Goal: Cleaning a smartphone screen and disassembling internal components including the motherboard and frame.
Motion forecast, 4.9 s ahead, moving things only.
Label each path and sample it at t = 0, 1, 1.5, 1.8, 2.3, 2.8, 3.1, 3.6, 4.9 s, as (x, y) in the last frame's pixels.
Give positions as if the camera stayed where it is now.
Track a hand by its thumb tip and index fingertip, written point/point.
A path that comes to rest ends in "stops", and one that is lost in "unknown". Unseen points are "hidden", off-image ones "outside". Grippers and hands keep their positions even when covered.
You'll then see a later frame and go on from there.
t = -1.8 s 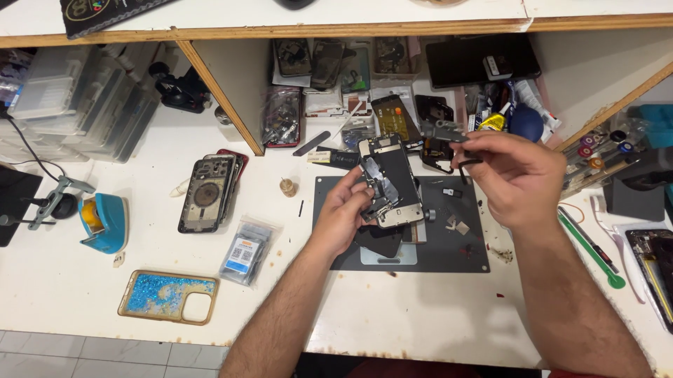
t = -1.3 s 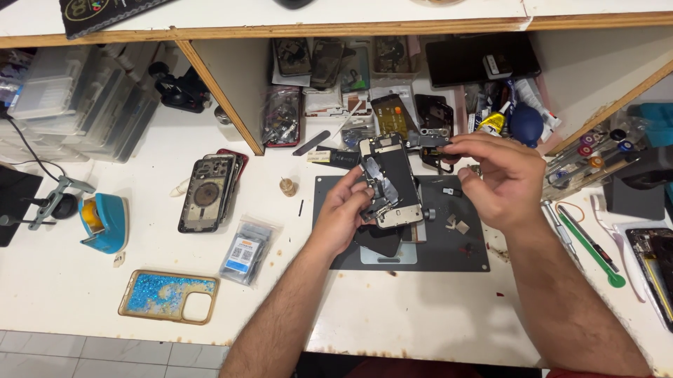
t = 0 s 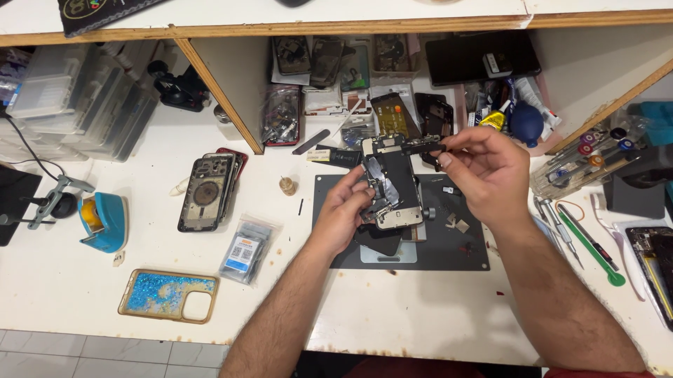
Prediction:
black flex cable assembly: (423, 147) (435, 148) (434, 141) (444, 130) (448, 139) (436, 140) (434, 141) stops
right hand: (444, 156)/(451, 142) (454, 150)/(451, 139) (444, 148)/(448, 135) (444, 146)/(451, 121) (446, 149)/(450, 137) (435, 153)/(437, 143) (433, 151)/(433, 149) (436, 148)/(435, 145) (437, 144)/(434, 137)

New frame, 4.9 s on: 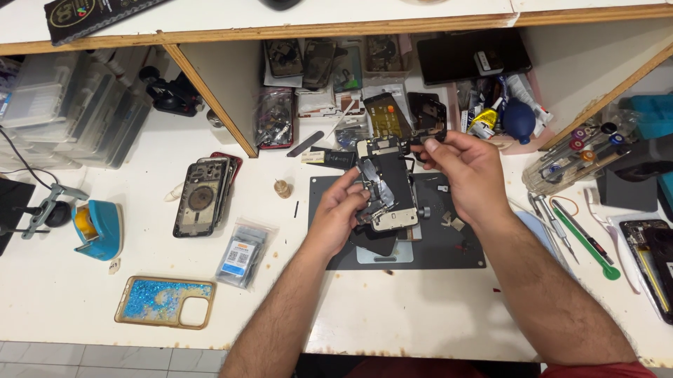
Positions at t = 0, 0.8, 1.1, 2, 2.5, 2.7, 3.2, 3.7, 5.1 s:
phone screen assembly with silver-ended backplate: (387, 183) (387, 183) (387, 182) (337, 161) (349, 164) (353, 165) (365, 168) (367, 169) (370, 172)
black flex cable assembly: (424, 144) (412, 153) (404, 156) (405, 185) (392, 199) (396, 202) hidden hidden hidden
grey flex cable assembly: (376, 188) (378, 188) (378, 187) (331, 172) (340, 173) (345, 173) (363, 178) (367, 182) (401, 162)
left hand: (359, 198)/(359, 170) (357, 198)/(355, 170) (362, 197)/(361, 167) (323, 181)/(316, 157) (332, 184)/(327, 158) (337, 185)/(330, 159) (361, 189)/(346, 158) (365, 189)/(347, 160) (352, 189)/(344, 162)
right hand: (428, 143)/(425, 136) (420, 152)/(418, 137) (413, 161)/(415, 139) (418, 184)/(409, 166) (402, 200)/(396, 186) (403, 195)/(396, 182) (388, 189)/(385, 174) (390, 194)/(387, 173) (418, 162)/(410, 147)

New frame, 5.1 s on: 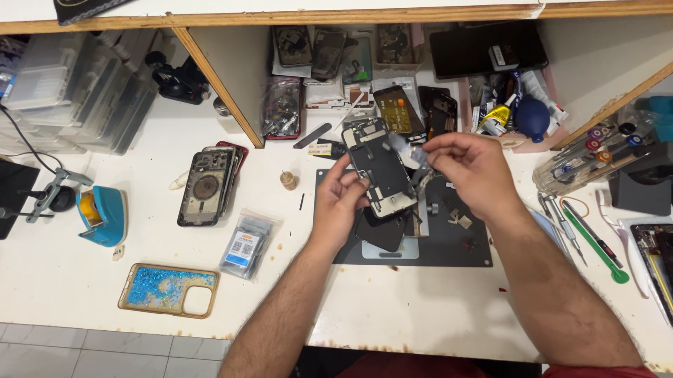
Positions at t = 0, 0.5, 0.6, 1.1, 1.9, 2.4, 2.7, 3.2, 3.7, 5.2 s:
phone screen assembly with silver-ended backplate: (380, 167) (382, 172) (383, 173) (386, 176) (383, 171) (382, 171) (383, 173) (354, 162) (370, 160) (395, 138)
grey flex cable assembly: (412, 158) (423, 149) (424, 150) (423, 152) (405, 165) (410, 160) (402, 165) (417, 182) hidden hidden
left hand: (360, 184)/(353, 156) (358, 188)/(354, 159) (359, 188)/(356, 160) (361, 193)/(360, 163) (364, 191)/(359, 159) (360, 188)/(358, 159) (363, 189)/(360, 155) (338, 176)/(333, 146) (357, 190)/(343, 153) (366, 188)/(370, 170)
right hand: (430, 158)/(422, 143) (441, 147)/(441, 134) (443, 146)/(442, 135) (442, 148)/(443, 139) (427, 168)/(418, 154) (429, 164)/(420, 149) (417, 172)/(408, 157) (428, 165)/(414, 164) (377, 215)/(379, 158) (438, 144)/(401, 147)

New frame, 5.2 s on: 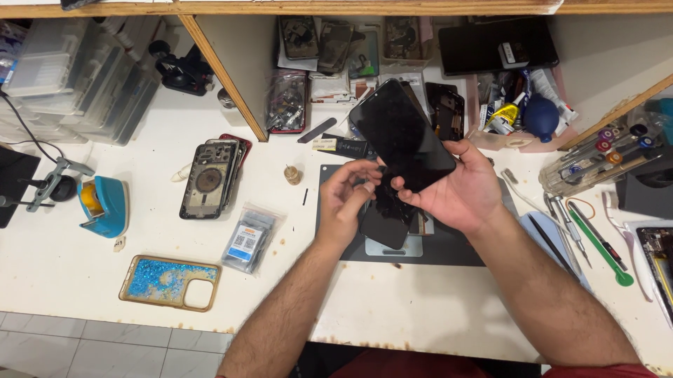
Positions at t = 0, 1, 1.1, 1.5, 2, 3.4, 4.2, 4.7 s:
phone screen assembly with silver-ended backplate: (403, 134) (374, 158) (368, 159) (347, 165) (349, 165) (360, 165) (364, 166) (380, 172)
black flex cable assembly: hidden hidden hidden hidden hidden (428, 173) (418, 191) (390, 191)
grey flex cable assembly: hidden hidden hidden (417, 183) (418, 183) (358, 164) (365, 169) (367, 178)
left hand: (372, 185)/(377, 167) (358, 173)/(374, 152) (361, 168)/(367, 153) (344, 165)/(338, 153) (348, 166)/(340, 154) (368, 174)/(354, 150) (371, 178)/(357, 150) (390, 187)/(377, 156)
right hand: (447, 141)/(409, 144) (380, 200)/(388, 159) (381, 208)/(386, 156) (407, 195)/(422, 172) (407, 202)/(418, 172) (419, 175)/(418, 155) (422, 186)/(418, 168) (404, 169)/(406, 154)

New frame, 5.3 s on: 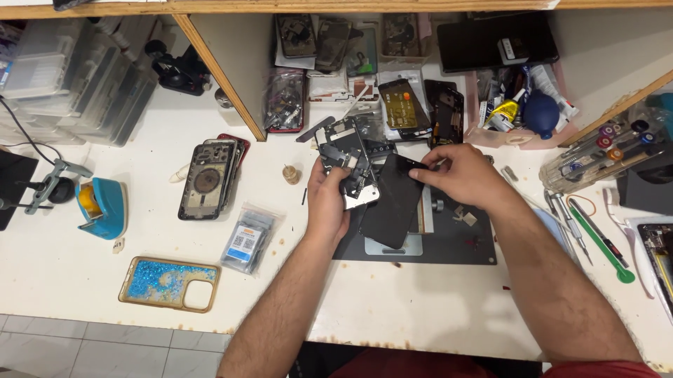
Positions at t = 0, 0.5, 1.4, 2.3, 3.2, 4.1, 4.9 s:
phone screen assembly with silver-ended backplate: (347, 163) (341, 161) (390, 187) hidden hidden hidden hidden
black flex cable assembly: (355, 180) (352, 179) (394, 211) hidden hidden hidden hidden
grey flex cable assembly: (341, 159) (335, 160) (384, 185) hidden hidden hidden hidden
black phone screen panel: (393, 202) (409, 186) (425, 190) (349, 172) (349, 130) (341, 160) (313, 175)
red phone housing with exposed internals: (401, 35) (401, 35) (401, 35) (401, 35) (401, 49) (426, 82) (404, 211)
left hand: (348, 171)/(341, 151) (346, 168)/(335, 144) (405, 203)/(396, 171) (378, 188)/(384, 168) (333, 161)/(383, 158) (316, 156)/(361, 150) (294, 159)/(325, 146)
right hand: (419, 178)/(424, 172) (432, 147)/(427, 149) (432, 139)/(440, 130) (390, 90)/(395, 89) (414, 21)/(416, 23) (460, 111)/(456, 103) (433, 241)/(437, 218)

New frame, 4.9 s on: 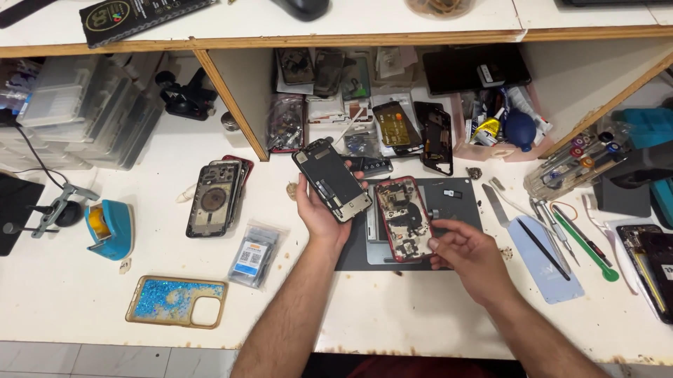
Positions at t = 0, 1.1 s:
black phone screen panel: (332, 180) (380, 180)
red phone housing with exposed internals: (405, 218) (401, 241)
left hand: (302, 174)/(329, 161) (347, 165)/(381, 156)
right hand: (432, 246)/(434, 225) (396, 195)/(384, 184)

